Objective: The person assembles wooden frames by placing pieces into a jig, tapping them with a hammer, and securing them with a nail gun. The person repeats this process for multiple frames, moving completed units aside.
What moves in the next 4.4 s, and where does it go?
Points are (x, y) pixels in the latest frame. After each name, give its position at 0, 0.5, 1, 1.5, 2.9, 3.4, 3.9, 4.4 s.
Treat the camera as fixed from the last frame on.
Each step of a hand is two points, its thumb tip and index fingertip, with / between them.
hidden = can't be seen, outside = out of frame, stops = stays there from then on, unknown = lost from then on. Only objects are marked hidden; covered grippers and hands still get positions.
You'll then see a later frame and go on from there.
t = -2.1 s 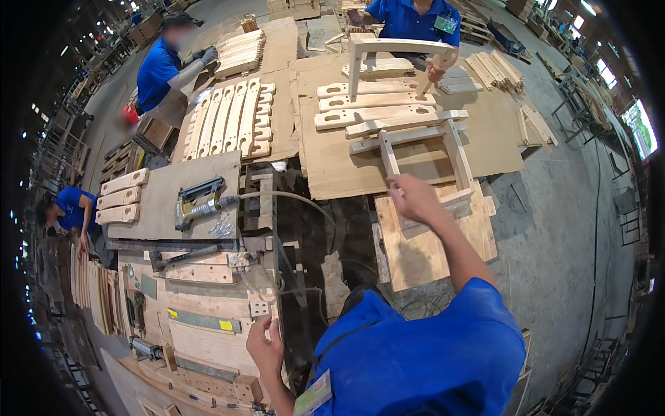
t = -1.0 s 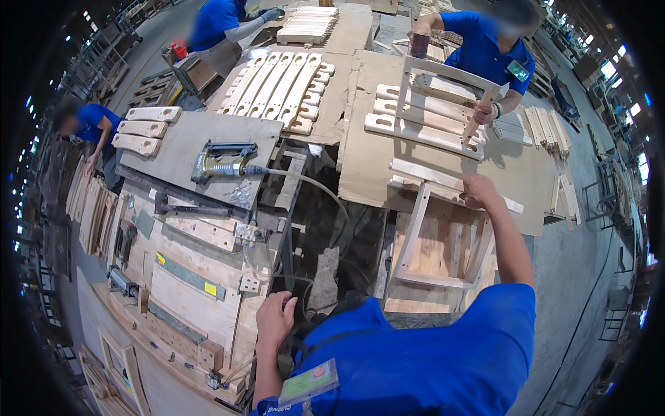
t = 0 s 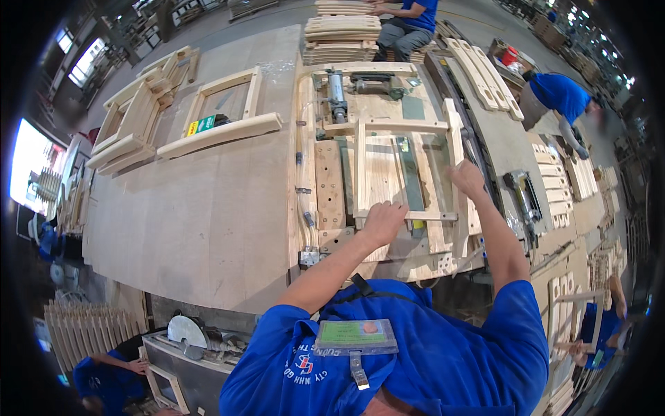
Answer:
wooden frame: (407, 171) (387, 180) (394, 179) (392, 182) (389, 184) (386, 184) (382, 180) (388, 182)
long-handled hammer: (473, 151) (473, 151) (473, 151) (473, 151) (442, 232) (473, 96) (439, 95) (475, 150)
left hand: (404, 222)/(401, 214) (386, 231)/(382, 225) (369, 245)/(368, 230) (402, 211)/(400, 207) (404, 204)/(398, 207) (403, 205)/(396, 208) (408, 212)/(403, 214) (436, 204)/(426, 208)
right hand: (447, 167)/(462, 168) (421, 177)/(432, 174) (397, 235)/(400, 220) (477, 251)/(489, 238) (452, 259)/(451, 266) (445, 119)/(429, 121) (451, 134)/(454, 128) (474, 167)/(483, 168)

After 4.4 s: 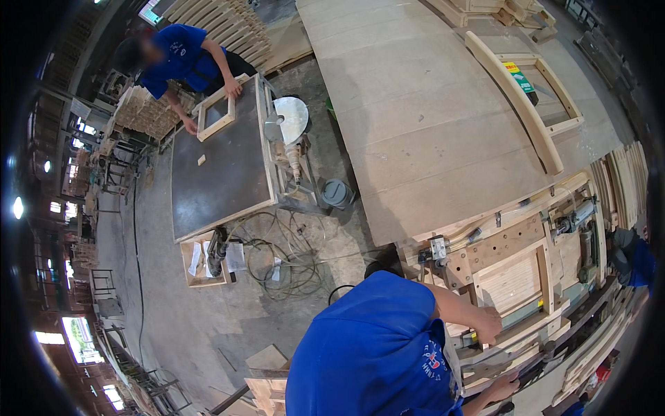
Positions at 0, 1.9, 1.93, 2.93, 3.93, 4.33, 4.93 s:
pneumatic nail gun: hidden (466, 376) (466, 375) (549, 334) (553, 251) (552, 250) (492, 288)
left hand: (491, 345)/(485, 334) (451, 371)/(438, 363) (451, 369)/(438, 362) (528, 332)/(517, 330) (536, 272)/(540, 271) (538, 274)/(538, 275) (477, 318)/(479, 323)
right hand: (520, 371)/(518, 378) (467, 370)/(468, 370) (466, 368)/(467, 369) (548, 325)/(548, 330) (544, 261)/(548, 256) (542, 261)/(547, 255) (483, 301)/(492, 284)

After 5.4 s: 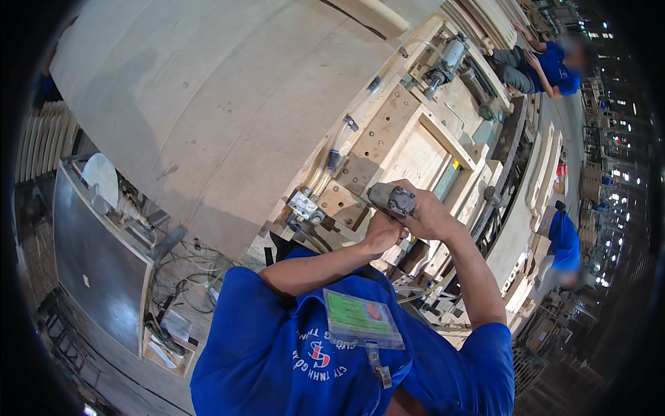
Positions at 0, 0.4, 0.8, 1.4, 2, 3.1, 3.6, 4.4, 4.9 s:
wooden frame: (421, 172) (421, 172) (421, 172) (422, 181) (471, 223) hidden hidden hidden hidden
wooden frame: (400, 382) (400, 382) (400, 382) (400, 382) (400, 382) (400, 382) (400, 382) (401, 368) (459, 221)
pneumatic nail gun: (395, 201) (437, 222) (495, 275) (489, 287) stops
left hand: (405, 223)/(409, 222) (385, 227)/(383, 220) (369, 235)/(364, 225) (392, 221)/(394, 209) (418, 263)/(424, 245) (377, 163)/(384, 144) (420, 313)/(426, 311) (420, 359)/(429, 353) (420, 272)/(425, 250)
right hand: (397, 217)/(389, 190) (430, 242)/(435, 222) (488, 278)/(505, 270) (428, 308)/(436, 294) (466, 318)/(470, 309) (388, 307)/(396, 297) (398, 376)/(404, 374) (428, 390)/(434, 388) (482, 245)/(491, 248)

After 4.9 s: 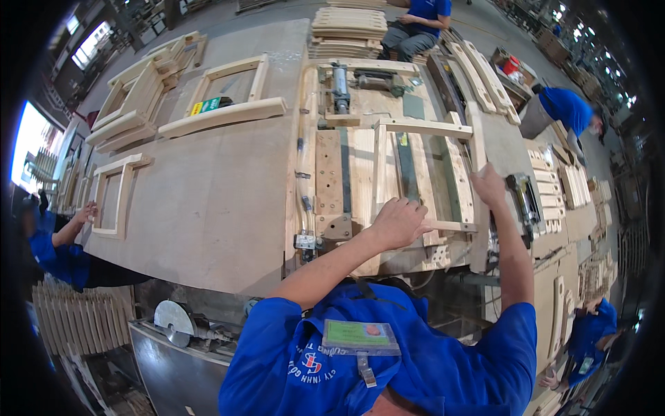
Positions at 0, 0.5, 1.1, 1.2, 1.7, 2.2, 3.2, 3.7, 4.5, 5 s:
wooden frame: (429, 175) (384, 171) (381, 174) (381, 173) (384, 171) (380, 175) (383, 176) (379, 173) (379, 176) (384, 172)
long-handled hammer: (470, 165) (470, 165) (470, 165) (470, 165) (470, 165) (470, 165) (584, 217) (514, 104) (456, 145) (454, 143)
left hand: (428, 232)/(418, 215) (397, 215)/(390, 208) (384, 220)/(381, 212) (379, 222)/(376, 212) (402, 201)/(399, 197) (398, 196)/(392, 197) (399, 196)/(393, 199) (396, 195)/(390, 200) (399, 199)/(393, 199) (406, 202)/(404, 201)
right hand: (470, 174)/(484, 169) (421, 163)/(432, 160) (396, 222)/(398, 209) (393, 224)/(396, 212) (431, 234)/(440, 216) (480, 203)/(493, 188) (589, 233)/(568, 201) (511, 129)/(492, 140) (454, 164)/(460, 170) (516, 200)/(527, 185)

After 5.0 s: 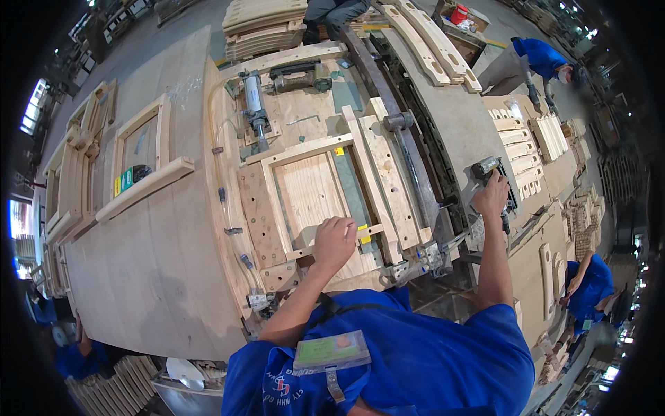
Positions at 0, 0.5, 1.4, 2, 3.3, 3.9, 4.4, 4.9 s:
pneumatic nail gun: (492, 182) (467, 209) (405, 239) (376, 142) (281, 150) (308, 178) (308, 236) (307, 241)
left hand: (355, 225)/(352, 223) (402, 258)/(402, 257) (404, 254)/(403, 264) (376, 168)/(376, 175) (307, 162)/(310, 157) (331, 186)/(337, 186) (342, 238)/(349, 239) (342, 243)/(349, 241)
right hand: (485, 186)/(497, 167) (465, 208)/(464, 212) (399, 242)/(402, 231) (368, 145)/(373, 140) (291, 161)/(282, 139) (312, 193)/(304, 175) (316, 251)/(303, 237) (315, 252)/(304, 235)

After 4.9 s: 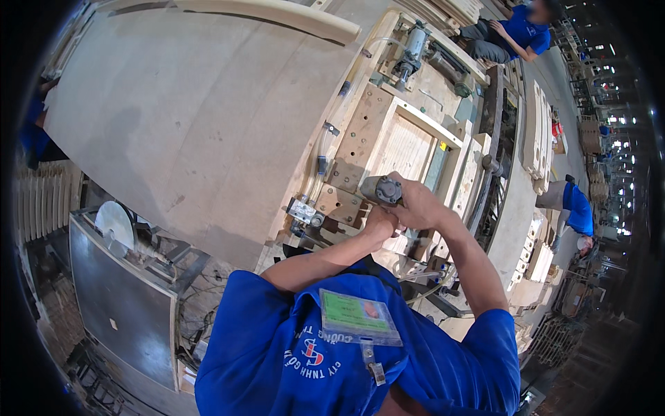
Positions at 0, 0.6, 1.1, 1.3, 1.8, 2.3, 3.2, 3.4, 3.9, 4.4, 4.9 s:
wooden frame: (414, 166) (414, 166) (407, 165) (409, 165) (438, 177) (245, 147) (89, 121) stops
wooden frame: hidden (499, 373) (499, 373) (499, 373) (499, 373) (499, 373) (499, 373) (499, 373) (428, 394) (423, 387) (471, 349)
pneumatic nail gun: (383, 191) (513, 257) (505, 261) stops
left hand: (401, 215)/(407, 218) (377, 236)/(375, 226) (395, 217)/(394, 205) (396, 217)/(395, 205) (442, 228)/(438, 209) (314, 222)/(290, 204) (384, 171)/(390, 154) (415, 243)/(418, 236) (436, 298)/(438, 294) (418, 303)/(417, 299) (462, 348)/(472, 345)
right hand: (389, 207)/(387, 185) (506, 258)/(517, 251) (468, 273)/(476, 266) (440, 292)/(438, 289) (471, 284)/(469, 278) (456, 236)/(452, 231) (399, 301)/(403, 292) (404, 328)/(407, 319) (432, 390)/(438, 389) (435, 381)/(442, 378) (497, 374)/(505, 372)

